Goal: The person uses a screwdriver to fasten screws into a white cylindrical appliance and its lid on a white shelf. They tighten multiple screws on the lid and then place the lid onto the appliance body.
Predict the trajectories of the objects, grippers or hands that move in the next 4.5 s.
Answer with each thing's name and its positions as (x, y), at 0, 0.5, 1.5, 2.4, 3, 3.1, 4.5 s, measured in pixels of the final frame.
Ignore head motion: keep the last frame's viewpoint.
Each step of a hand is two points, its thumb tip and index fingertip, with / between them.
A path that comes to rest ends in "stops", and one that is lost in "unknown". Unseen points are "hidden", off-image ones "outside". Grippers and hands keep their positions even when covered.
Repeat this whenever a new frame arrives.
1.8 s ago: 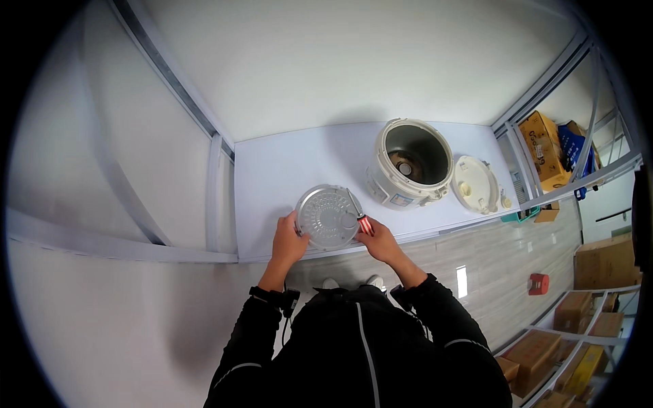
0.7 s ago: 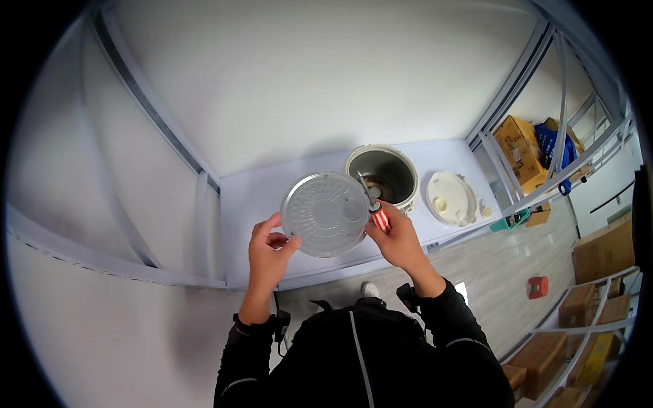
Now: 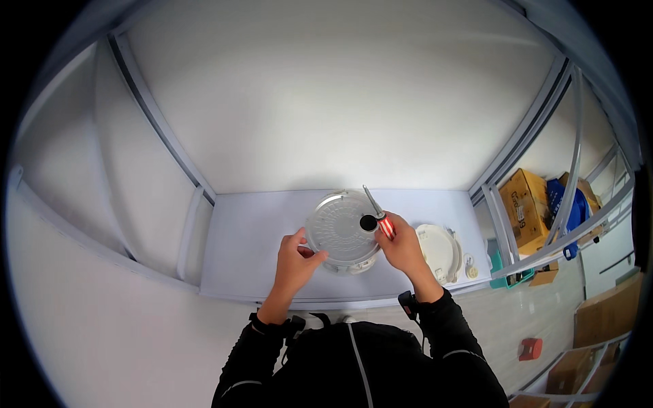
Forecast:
stars-and-stripes screwdriver: (383, 219) (377, 213) (377, 214) (382, 214) (382, 208) (383, 208) (374, 244)
left hand: (324, 254)/(306, 229) (334, 251)/(314, 228) (328, 251)/(306, 232) (329, 251)/(308, 231) (332, 261)/(315, 230) (331, 262)/(315, 232) (347, 264)/(331, 248)
right hand: (378, 231)/(381, 215) (378, 222)/(377, 213) (380, 223)/(377, 207) (383, 223)/(378, 211) (382, 219)/(380, 210) (381, 218)/(380, 210) (375, 251)/(376, 244)

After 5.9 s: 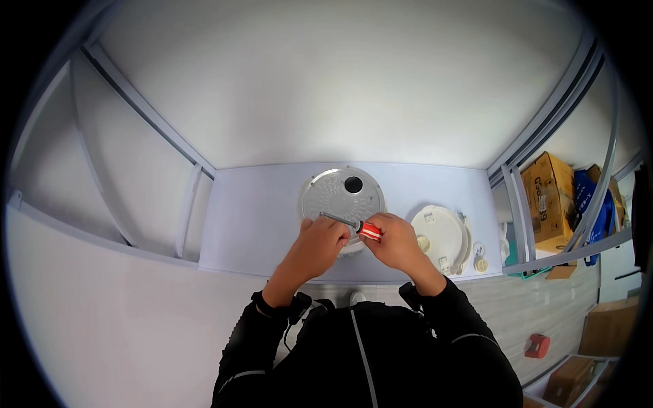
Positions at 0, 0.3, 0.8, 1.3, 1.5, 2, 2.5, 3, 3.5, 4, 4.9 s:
stars-and-stripes screwdriver: (362, 227) (361, 226) (362, 226) (362, 227) (362, 228) (362, 227) (380, 219) (397, 243) (373, 243) (367, 237) (349, 230)
right hand: (363, 236)/(366, 230) (362, 235)/(367, 230) (361, 235)/(366, 229) (361, 236)/(366, 230) (361, 236)/(366, 230) (361, 236)/(367, 230) (378, 240)/(384, 210) (406, 258)/(428, 235) (375, 249)/(402, 217) (366, 241)/(390, 208) (341, 233)/(348, 195)

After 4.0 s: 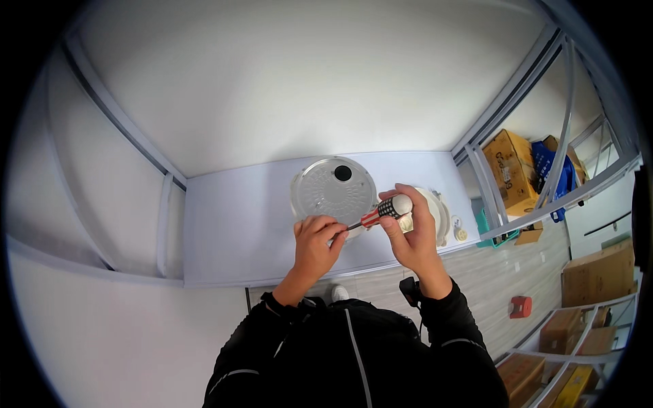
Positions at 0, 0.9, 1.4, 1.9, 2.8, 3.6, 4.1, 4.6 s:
stars-and-stripes screwdriver: (377, 215) (364, 210) (368, 211) (366, 213) (367, 214) (388, 218) (374, 225) (377, 205)
left hand: (346, 234)/(343, 229) (345, 234)/(342, 229) (345, 235)/(343, 230) (346, 235)/(343, 229) (347, 234)/(344, 229) (325, 233)/(317, 215) (311, 226)/(306, 214) (334, 235)/(317, 228)
right hand: (377, 219)/(395, 186) (355, 214)/(360, 177) (368, 210)/(371, 165) (363, 219)/(370, 172) (354, 225)/(373, 174) (380, 220)/(381, 206) (368, 229)/(365, 219) (370, 211)/(368, 201)

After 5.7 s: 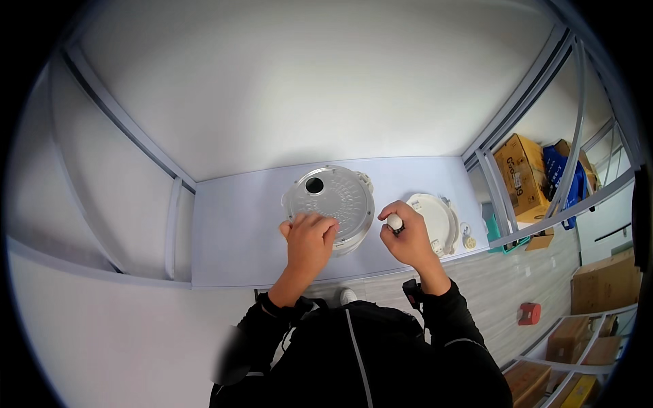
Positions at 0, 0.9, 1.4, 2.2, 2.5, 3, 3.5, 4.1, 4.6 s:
stars-and-stripes screwdriver: (395, 224) (391, 227) (388, 230) (395, 237) (395, 231) (375, 229) (370, 226) (366, 225) (354, 222)
left hand: (335, 228)/(335, 226) (338, 242)/(341, 240) stops
right hand: (386, 227)/(384, 216) (382, 229)/(379, 220) (379, 233)/(377, 222) (389, 226)/(397, 211) (404, 226)/(416, 206) (370, 227)/(385, 205) (365, 223)/(380, 201) (359, 225)/(374, 200) (344, 239)/(351, 188)

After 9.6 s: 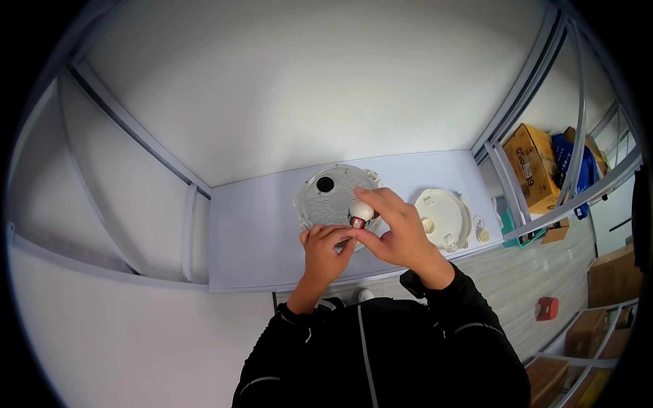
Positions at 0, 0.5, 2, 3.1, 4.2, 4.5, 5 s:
round perforated metal lid: (339, 205) (339, 205) (346, 200) stops
stars-and-stripes screwdriver: (358, 218) (392, 209) (381, 216) (369, 229) (385, 222) stops
white cylindrical cooker body: (339, 212) (339, 212) (346, 206) stops
right hand: (352, 231)/(354, 188) (380, 215)/(382, 184) (376, 224)/(369, 202) (361, 238)/(360, 222) (374, 233)/(374, 216) stops

